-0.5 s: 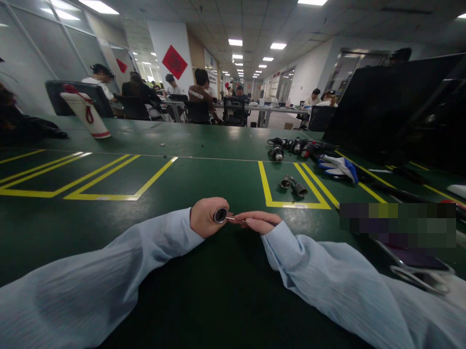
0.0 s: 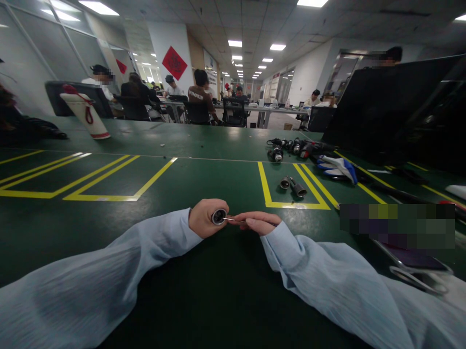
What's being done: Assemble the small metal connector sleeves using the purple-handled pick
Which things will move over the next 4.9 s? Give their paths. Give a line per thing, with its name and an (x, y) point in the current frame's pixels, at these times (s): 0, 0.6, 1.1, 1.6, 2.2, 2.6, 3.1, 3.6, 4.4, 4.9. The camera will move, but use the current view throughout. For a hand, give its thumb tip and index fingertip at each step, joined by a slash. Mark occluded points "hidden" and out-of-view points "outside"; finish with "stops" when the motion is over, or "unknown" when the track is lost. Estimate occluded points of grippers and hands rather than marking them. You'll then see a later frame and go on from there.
purple-handled pick: (240, 221) (241, 221) (242, 221) (242, 220) (245, 222) (250, 231) (246, 222) stops
right hand: (246, 221)/(236, 218) (245, 221)/(236, 219) (245, 220)/(235, 218) (246, 220)/(235, 219) (245, 222)/(235, 225) (243, 229)/(232, 227) (247, 221)/(237, 223) (245, 224)/(235, 224) (246, 225)/(234, 226) (246, 225)/(235, 229)

